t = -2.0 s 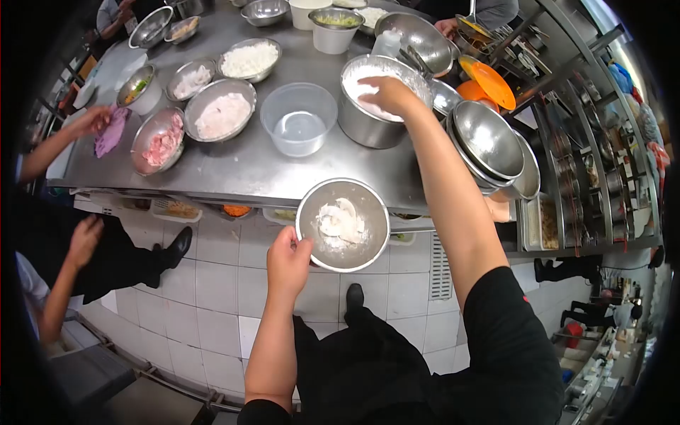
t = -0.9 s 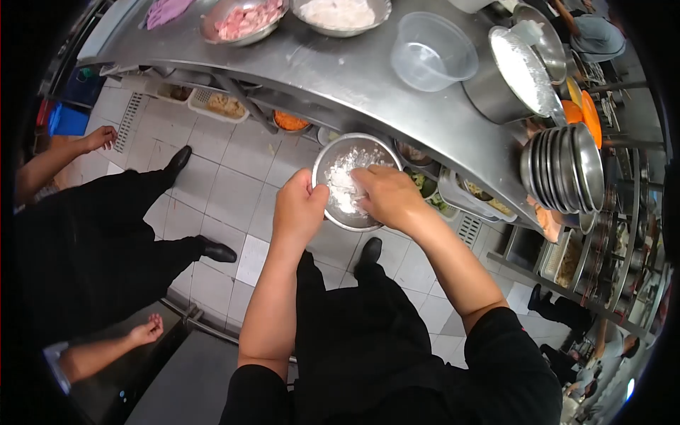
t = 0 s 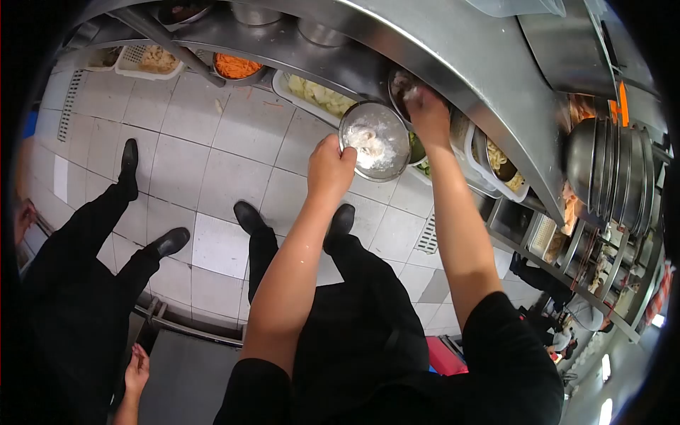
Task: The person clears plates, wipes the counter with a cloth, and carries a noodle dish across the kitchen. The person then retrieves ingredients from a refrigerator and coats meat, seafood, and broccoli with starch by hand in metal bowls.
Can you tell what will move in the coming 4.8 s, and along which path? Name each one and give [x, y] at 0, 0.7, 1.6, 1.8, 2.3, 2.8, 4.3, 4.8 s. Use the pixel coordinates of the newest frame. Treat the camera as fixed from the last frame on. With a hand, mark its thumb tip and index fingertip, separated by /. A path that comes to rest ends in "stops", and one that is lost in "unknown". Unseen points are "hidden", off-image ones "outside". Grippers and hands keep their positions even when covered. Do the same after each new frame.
small steel bowl of starch-coated seafood: [374, 140] [356, 136] [140, 151] [130, 149] [135, 102] [129, 108] hidden hidden
golden battered food piece: hidden hidden hidden hidden [170, 57] [130, 113] hidden hidden
left hand: [348, 148]/[340, 154] [325, 144]/[322, 145] [116, 175]/[119, 176] [108, 168]/[110, 172] [110, 116]/[110, 121] [107, 121]/[106, 127] unknown
right hand: [406, 97]/[415, 93] [383, 124]/[387, 110] [119, 98]/[120, 89] [147, 60]/[151, 53] [143, 60]/[152, 55] [135, 52]/[144, 45] unknown

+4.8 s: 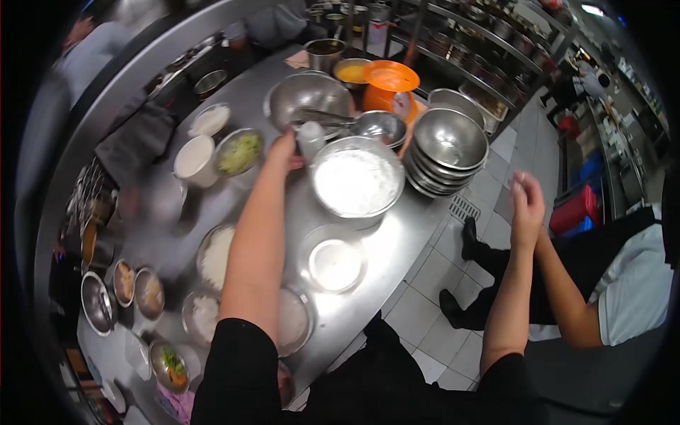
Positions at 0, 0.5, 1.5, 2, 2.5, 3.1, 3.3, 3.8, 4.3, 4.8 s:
large steel bowl with tongs: [309, 104] [308, 74] [98, 289] [86, 301] [92, 313] [103, 300] stops
steel bowl of pink meat chunks: [285, 382] [285, 382] [285, 382] [285, 382] [285, 382] [285, 382] [285, 382] [261, 383] [298, 294] [397, 64]
left hand: [289, 123]/[296, 139] [287, 92]/[293, 98] [103, 315]/[108, 314] [96, 323]/[99, 318] [100, 335]/[103, 331] [101, 328]/[103, 328] [125, 380]/[134, 378] [251, 406]/[251, 405] [258, 389]/[254, 378] [361, 281]/[357, 275]
right hand: [513, 184]/[513, 172] [459, 111]/[457, 104] [487, 128]/[489, 123] [497, 284]/[500, 283] [452, 328]/[452, 327] [424, 315]/[423, 314] [363, 327]/[361, 322] [280, 404]/[272, 403] [347, 272]/[353, 266] [421, 59]/[422, 61]

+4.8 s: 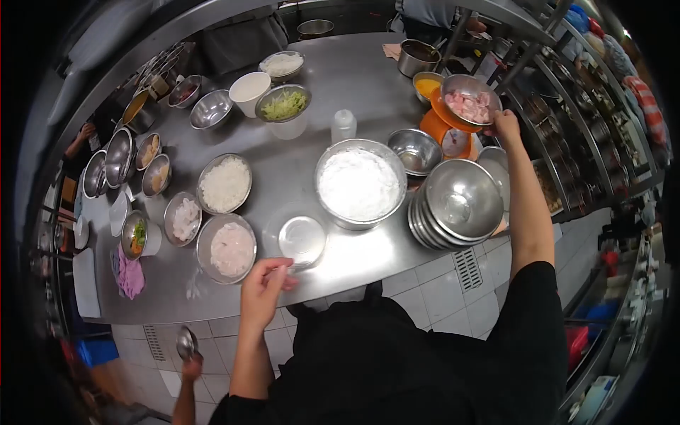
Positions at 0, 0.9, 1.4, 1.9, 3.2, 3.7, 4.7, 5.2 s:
steel bowl of pink meat chunks: [470, 102] [462, 104] [436, 108] [359, 112] [317, 140] [208, 284] [311, 255] [314, 292]
translucent squeeze bottle: [343, 126] [343, 126] [342, 117] [297, 90] hidden [340, 128] stops
left hand: [281, 266]/[285, 261] [327, 144]/[322, 148] [353, 109]/[338, 97] [322, 96]/[331, 86] [266, 142]/[270, 130] [169, 300]/[174, 281] [263, 260]/[271, 240] [277, 300]/[281, 285]
right hand: [492, 109]/[492, 112] [493, 104]/[494, 114] [469, 104]/[460, 98] [395, 81]/[390, 76] [348, 101]/[343, 109] [329, 200]/[323, 185] [312, 275]/[298, 256] [316, 316]/[306, 298]

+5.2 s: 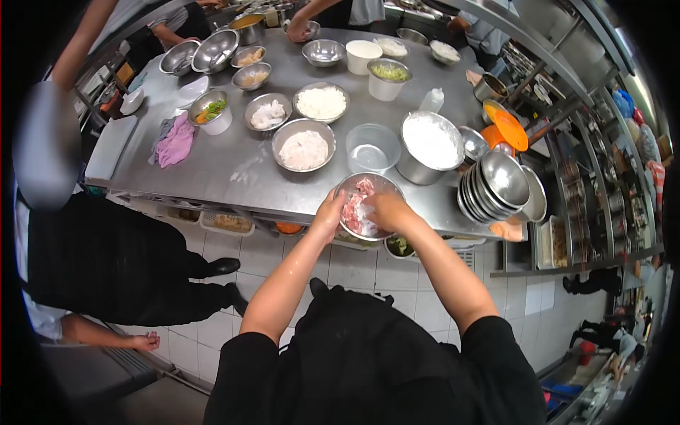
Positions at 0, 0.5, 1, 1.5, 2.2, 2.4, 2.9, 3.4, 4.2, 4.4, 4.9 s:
steel bowl of pink meat chunks: [369, 206] [387, 213] [377, 208] [372, 203] [374, 203] [371, 202] [357, 221] [295, 80] [284, 54] stops
empty steel bowl: [323, 52] [323, 52] [323, 52] [323, 52] [323, 52] [323, 52] [323, 52] [323, 52] [328, 49] [329, 38] [500, 140]
left hand: [343, 190]/[346, 186] [365, 205]/[362, 197] [354, 198]/[352, 194] [350, 186]/[352, 195] [346, 198]/[342, 203] [339, 195]/[336, 200] [323, 207]/[322, 214] [269, 72]/[273, 78] [319, 49]/[320, 57] [321, 47]/[324, 46] [477, 113]/[476, 113]
right hand: [370, 217]/[367, 200] [381, 226]/[373, 201] [375, 223]/[374, 203] [369, 215]/[372, 178] [356, 210]/[366, 184] [367, 207]/[363, 187] [344, 227]/[332, 203] [334, 81]/[335, 54] [405, 121]/[415, 114] [461, 149]/[472, 145] [540, 180]/[544, 176]

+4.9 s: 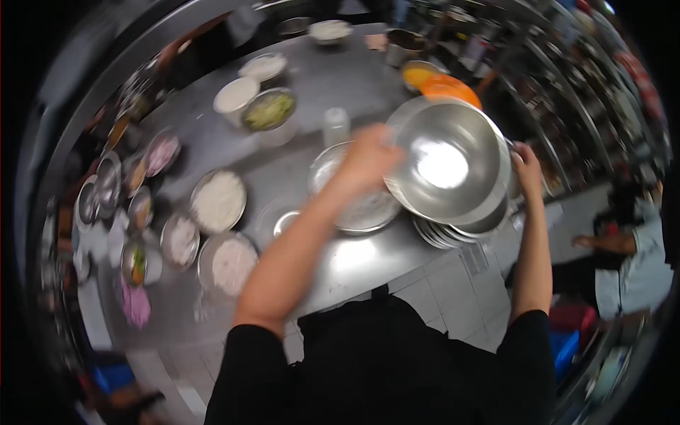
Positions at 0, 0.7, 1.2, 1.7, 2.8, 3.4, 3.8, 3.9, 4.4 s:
empty steel bowl: [446, 161] [470, 193] stops
steel bowl of white squid pieces: [180, 240] [180, 240] [160, 224] [256, 237] [324, 244] [236, 394] [222, 409] [217, 411] [194, 405]
left hand: [397, 150]/[395, 144] [172, 255]/[179, 262] [140, 249]/[145, 248] [215, 251]/[216, 263] [290, 277]/[294, 287] [235, 413]/[240, 413] outside outside [199, 420]/[204, 421]
right hand: [513, 153]/[515, 143] [487, 162]/[487, 163] [422, 153]/[413, 136] [362, 207]/[356, 188] [313, 266]/[290, 246] [240, 396]/[216, 387] outside/[206, 414] outside/[204, 418] [200, 412]/[186, 408]

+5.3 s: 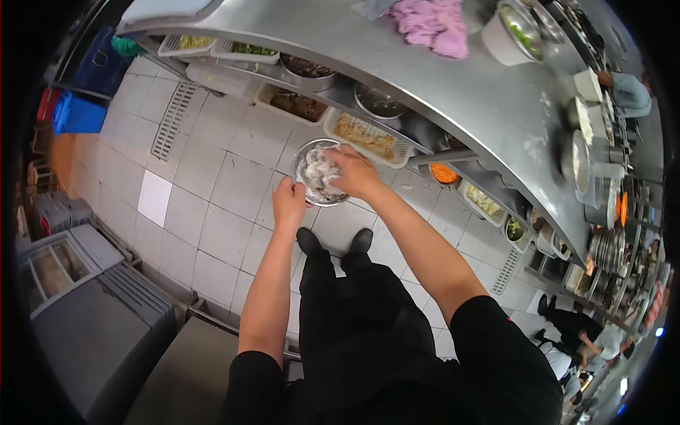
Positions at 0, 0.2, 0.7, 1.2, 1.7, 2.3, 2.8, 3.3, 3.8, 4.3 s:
steel bowl of white squid pieces: [323, 172] [337, 166] [342, 168] [337, 171] [334, 173] [338, 171] [335, 165] [329, 162] stops
golden battered food pieces: hidden hidden hidden hidden [389, 128] [389, 137] [329, 163] stops
long golden battered food piece: hidden hidden hidden hidden hidden hidden hidden hidden [352, 128] [337, 160]
left hand: [301, 182]/[299, 190] [316, 173]/[314, 181] [325, 171]/[324, 175] [322, 173]/[322, 178] [319, 177]/[318, 181] [323, 173]/[322, 177] [322, 166]/[321, 169] [313, 165]/[312, 168] stops
right hand: [331, 183]/[326, 150] [328, 172]/[332, 145] [340, 175]/[335, 164] [386, 111]/[390, 100] [385, 115]/[392, 106] [381, 123]/[389, 116] [335, 169]/[333, 154] [373, 95]/[374, 83] [357, 129]/[359, 125] [356, 111]/[356, 98]

